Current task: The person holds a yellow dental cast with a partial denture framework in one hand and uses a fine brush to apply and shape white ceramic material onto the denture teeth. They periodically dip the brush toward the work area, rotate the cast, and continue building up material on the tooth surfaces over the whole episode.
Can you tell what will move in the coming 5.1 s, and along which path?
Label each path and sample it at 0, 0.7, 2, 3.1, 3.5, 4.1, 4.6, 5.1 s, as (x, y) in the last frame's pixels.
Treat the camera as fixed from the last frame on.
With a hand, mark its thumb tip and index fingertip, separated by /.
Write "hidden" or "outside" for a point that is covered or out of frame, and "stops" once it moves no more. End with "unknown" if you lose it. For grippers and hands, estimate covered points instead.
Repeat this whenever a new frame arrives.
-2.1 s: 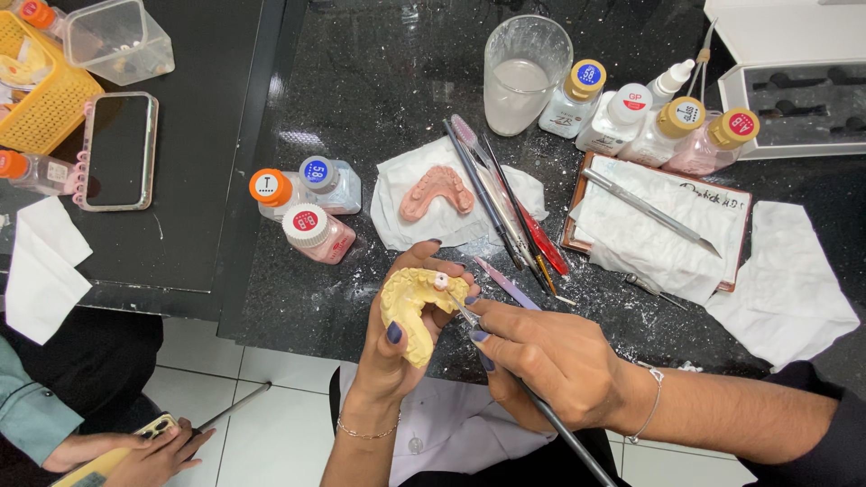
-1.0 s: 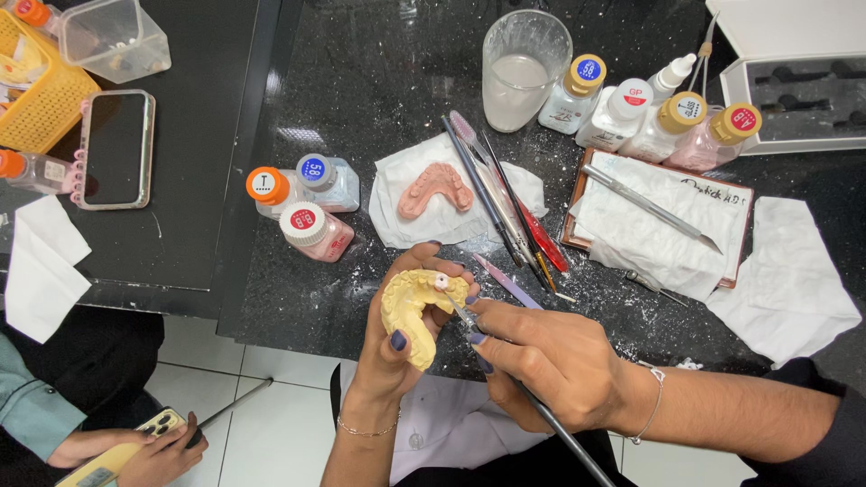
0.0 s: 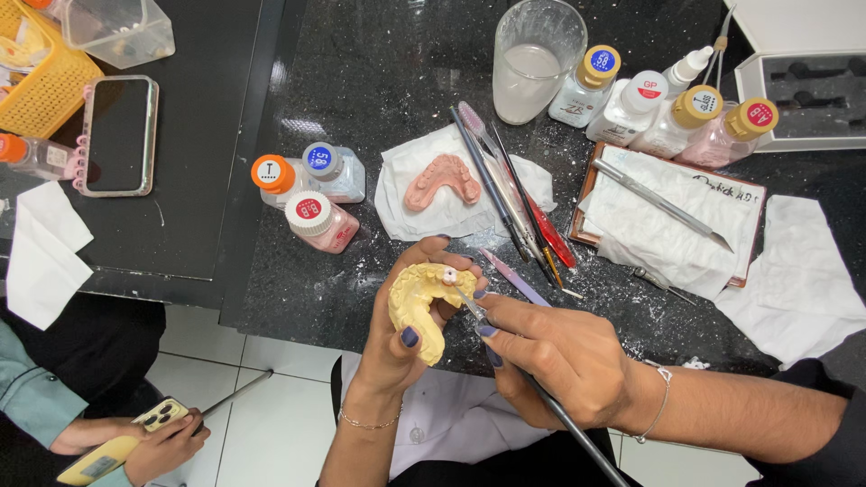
long black-handled fine brush: (551, 402) (544, 404) (542, 404) (543, 404) (547, 404) (545, 411) (547, 408) (583, 316)
left hand: (410, 330)/(442, 240) (409, 333)/(440, 241) (412, 334)/(439, 242) (412, 328)/(438, 238) (414, 330)/(438, 241) (414, 336)/(440, 243) (417, 337)/(439, 244) (380, 282)/(424, 212)
right hand: (503, 348)/(501, 332) (495, 356)/(497, 337) (497, 352)/(495, 336) (496, 351)/(495, 336) (498, 347)/(495, 334) (495, 358)/(496, 341) (497, 357)/(498, 339) (519, 264)/(523, 246)

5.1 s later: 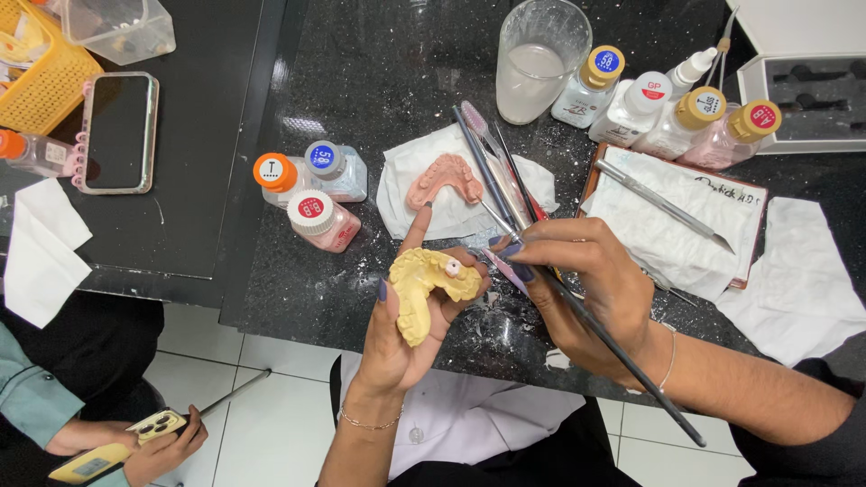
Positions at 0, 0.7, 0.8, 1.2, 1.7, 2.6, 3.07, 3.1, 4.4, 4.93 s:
yellow dental cast: (426, 280) (420, 292) (423, 296) (442, 308) stops
long black-handled fine brush: (585, 315) (636, 330) (644, 324) (655, 332) (655, 323) (654, 334) (655, 334) (654, 338) (655, 332) (692, 235)
left hand: (381, 280)/(425, 210) (371, 280)/(453, 221) (378, 284)/(464, 230) (400, 285)/(480, 260) (401, 287)/(483, 245) (399, 282)/(481, 244) (397, 284)/(482, 243) (397, 285)/(480, 244) (399, 285)/(480, 248) (399, 282)/(491, 239)
right hand: (521, 263)/(526, 245) (518, 306)/(501, 282) (516, 310)/(501, 293) (534, 324)/(505, 315) (514, 338)/(507, 336) (508, 338)/(506, 336) (508, 341)/(502, 335) (507, 344)/(501, 337) (511, 334)/(505, 332) (583, 227)/(573, 211)

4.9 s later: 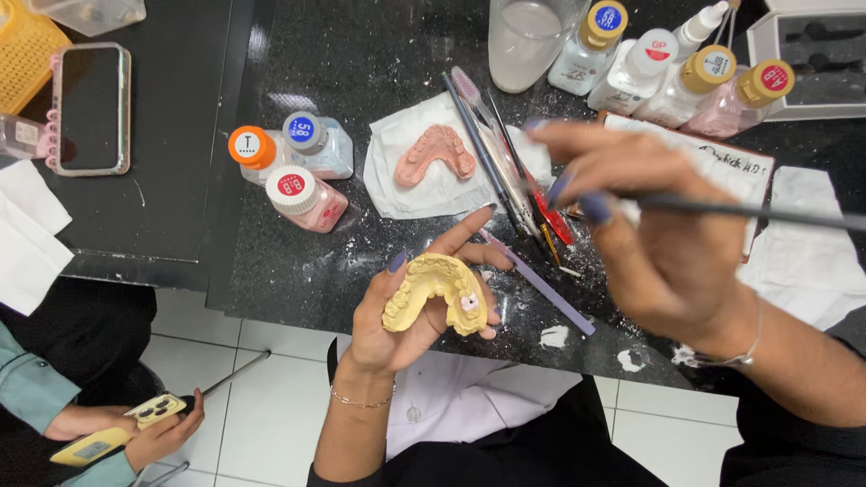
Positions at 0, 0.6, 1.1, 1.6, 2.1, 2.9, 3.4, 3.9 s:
yellow dental cast: (434, 285) (437, 282) (434, 272) (428, 271) (428, 270) (427, 269) (413, 263) (422, 264)
long black-handled fine brush: (697, 207) (658, 123) (635, 73) (542, 123) (549, 127) (639, 276) (584, 393) (504, 394)
left hand: (390, 262)/(485, 216) (390, 263)/(490, 218) (391, 246)/(484, 214) (388, 242)/(477, 211) (387, 243)/(476, 210) (386, 242)/(473, 207) stops
right hand: (580, 201)/(570, 184) outside (557, 81)/(560, 71) (510, 133)/(495, 111) (511, 133)/(496, 112) (556, 226)/(533, 211) (495, 311)/(449, 277) (484, 395)/(440, 384)

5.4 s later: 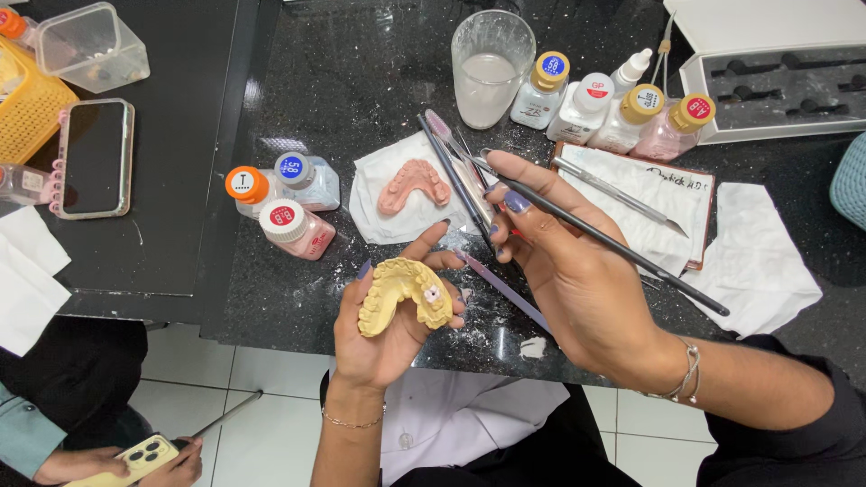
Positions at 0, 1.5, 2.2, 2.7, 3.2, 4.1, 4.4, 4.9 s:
long black-handled fine brush: (582, 226) (534, 231) (539, 235) (526, 244) (523, 240) (525, 240) (514, 249) (509, 243)
right hand: (528, 215)/(503, 173) (462, 281)/(443, 269) (458, 288)/(450, 280) (460, 296)/(444, 281) (462, 293)/(445, 280) (457, 295)/(442, 284) (460, 297)/(441, 285) (460, 291)/(440, 277)

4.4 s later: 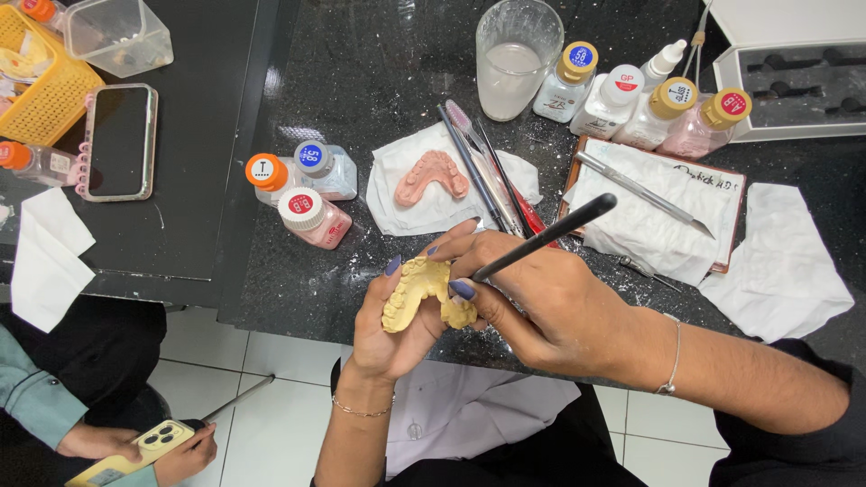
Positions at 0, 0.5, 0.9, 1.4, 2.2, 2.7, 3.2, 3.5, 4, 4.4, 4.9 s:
long black-handled fine brush: (532, 245) (527, 239) (557, 211) (644, 274) (659, 357) (626, 388) (619, 394) (631, 394) (621, 395) (637, 386) (629, 320)
left hand: (382, 267)/(463, 229) (383, 268)/(467, 227) (386, 267)/(467, 238) (388, 256)/(463, 225) (388, 262)/(462, 229) (390, 278)/(460, 225) (395, 280)/(465, 230) (395, 278)/(466, 231) (395, 280)/(466, 231) (391, 275)/(462, 227) (370, 272)/(441, 224)
right hand: (474, 292)/(456, 279) (475, 286)/(455, 271) (488, 271)/(467, 255) (524, 246)/(502, 223) (571, 304)/(553, 287) (537, 350)/(528, 334) (523, 349)/(516, 338) (534, 344)/(524, 336) (531, 343)/(520, 332) (552, 339)/(553, 333) (568, 293)/(553, 277)

